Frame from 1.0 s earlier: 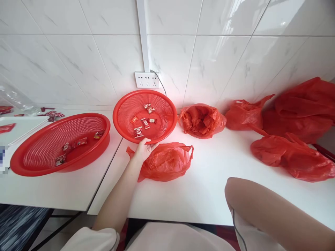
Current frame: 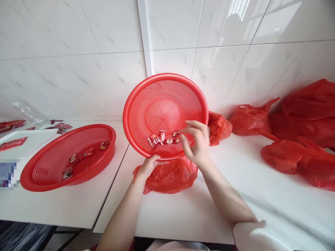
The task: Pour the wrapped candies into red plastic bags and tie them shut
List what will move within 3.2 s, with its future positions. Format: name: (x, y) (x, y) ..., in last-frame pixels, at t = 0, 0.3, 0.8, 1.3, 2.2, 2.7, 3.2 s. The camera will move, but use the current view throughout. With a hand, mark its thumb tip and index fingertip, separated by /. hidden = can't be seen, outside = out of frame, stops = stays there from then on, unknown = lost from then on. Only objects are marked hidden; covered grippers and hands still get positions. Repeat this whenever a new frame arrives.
red plastic colander with sticker: (165, 116) (165, 116) (158, 116) (166, 116) (170, 119) (172, 120) (169, 117)
handful of wrapped candies: (175, 137) (172, 140) (175, 152) (174, 166) stops
red and white wrapped candies: (154, 140) (154, 140) (154, 140) (154, 140) (154, 140) (170, 147) (173, 138)
right hand: (179, 138)/(176, 130) (172, 149)/(170, 141) (175, 155)/(173, 157) (169, 150)/(166, 144) (174, 156)/(171, 160) (170, 150)/(166, 148) (176, 139)/(175, 135)

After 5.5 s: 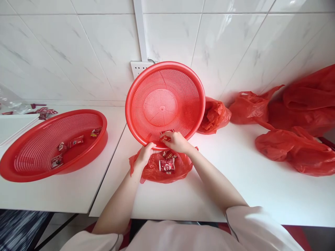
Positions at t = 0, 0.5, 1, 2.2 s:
red plastic colander with sticker: (165, 105) (164, 104) (164, 102) (157, 106)
red wrapped candy: hidden (165, 130) (167, 139) hidden
right hand: (165, 142)/(160, 139) (164, 145)/(164, 148) (166, 141)/(164, 136) (166, 143)/(165, 146)

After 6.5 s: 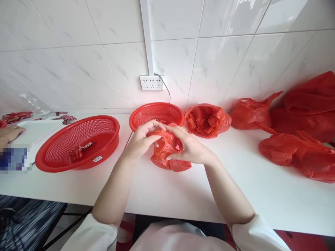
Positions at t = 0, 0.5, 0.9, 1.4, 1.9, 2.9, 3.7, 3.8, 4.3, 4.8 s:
red plastic bag: (169, 150) (171, 145) (169, 142) (169, 152) (166, 167) (169, 151) (165, 157) (166, 159) (168, 158) (172, 151)
left hand: (160, 135)/(162, 129) (169, 139)/(171, 133) (156, 131)/(162, 131) (156, 135)/(155, 141) (180, 167)/(181, 158) (168, 148)/(170, 146) (166, 145)/(168, 145) (167, 146)/(169, 146) (169, 149)/(171, 146) (160, 139)/(164, 134)
right hand: (170, 152)/(166, 133) (177, 129)/(176, 125) (187, 137)/(197, 123) (178, 138)/(176, 143) (163, 158)/(165, 153) (174, 156)/(179, 162) (171, 149)/(165, 146) (171, 149)/(168, 149) (176, 144)/(175, 141) (185, 136)/(185, 134)

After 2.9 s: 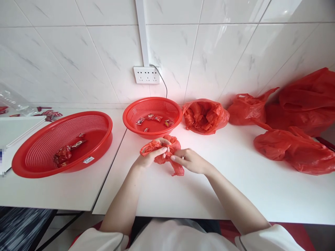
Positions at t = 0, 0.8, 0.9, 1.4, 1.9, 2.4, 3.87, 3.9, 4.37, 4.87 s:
red plastic bag: (167, 151) (164, 158) (165, 159) (166, 159) (171, 151) (182, 155) (281, 173) stops
red plastic bag: hidden hidden hidden hidden hidden hidden hidden hidden (208, 117) (201, 125)
left hand: (167, 149)/(169, 145) (165, 145)/(166, 145) (165, 145)/(167, 145) (167, 149)/(169, 146) (158, 139)/(161, 133) (169, 146)/(172, 143) (168, 152)/(169, 149) (168, 152)/(169, 149) (169, 153)/(170, 149) (171, 149)/(172, 143)
right hand: (173, 156)/(178, 162) (170, 149)/(163, 145) (170, 149)/(166, 148) (175, 143)/(174, 140) (185, 135)/(184, 133) (196, 139)/(193, 137) (195, 125)/(193, 126) (194, 125)/(193, 125) (199, 124)/(202, 122) unknown

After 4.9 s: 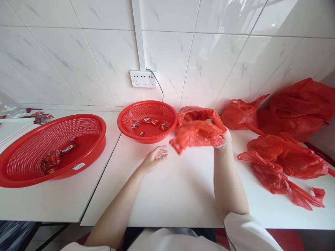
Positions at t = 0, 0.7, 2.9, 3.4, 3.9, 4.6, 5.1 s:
red plastic colander: (148, 121) (148, 121) (148, 121) (148, 121) (148, 121) (147, 116) (154, 100)
red plastic bag: (197, 130) (176, 152) (163, 161) (163, 165) (160, 161) stops
left hand: (167, 155)/(168, 148) (161, 160)/(166, 158) unknown

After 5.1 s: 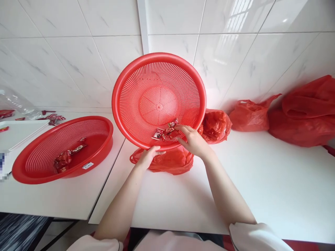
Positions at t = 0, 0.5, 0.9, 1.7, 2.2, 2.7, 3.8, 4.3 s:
red plastic colander: (159, 102) (156, 103) (153, 104) (160, 106) hidden hidden (156, 102) (148, 102)
red wrapped candy: hidden (166, 142) (171, 149) (165, 159) stops
red wrapped candy: hidden hidden hidden (169, 143) (171, 143) (174, 148) (172, 143) (180, 161)
right hand: (178, 138)/(174, 128) (174, 142)/(167, 137) (172, 145)/(175, 147) (168, 147)/(163, 145) (177, 145)/(177, 148) (175, 153)/(173, 151) (175, 143)/(171, 144) (183, 165)/(188, 164)

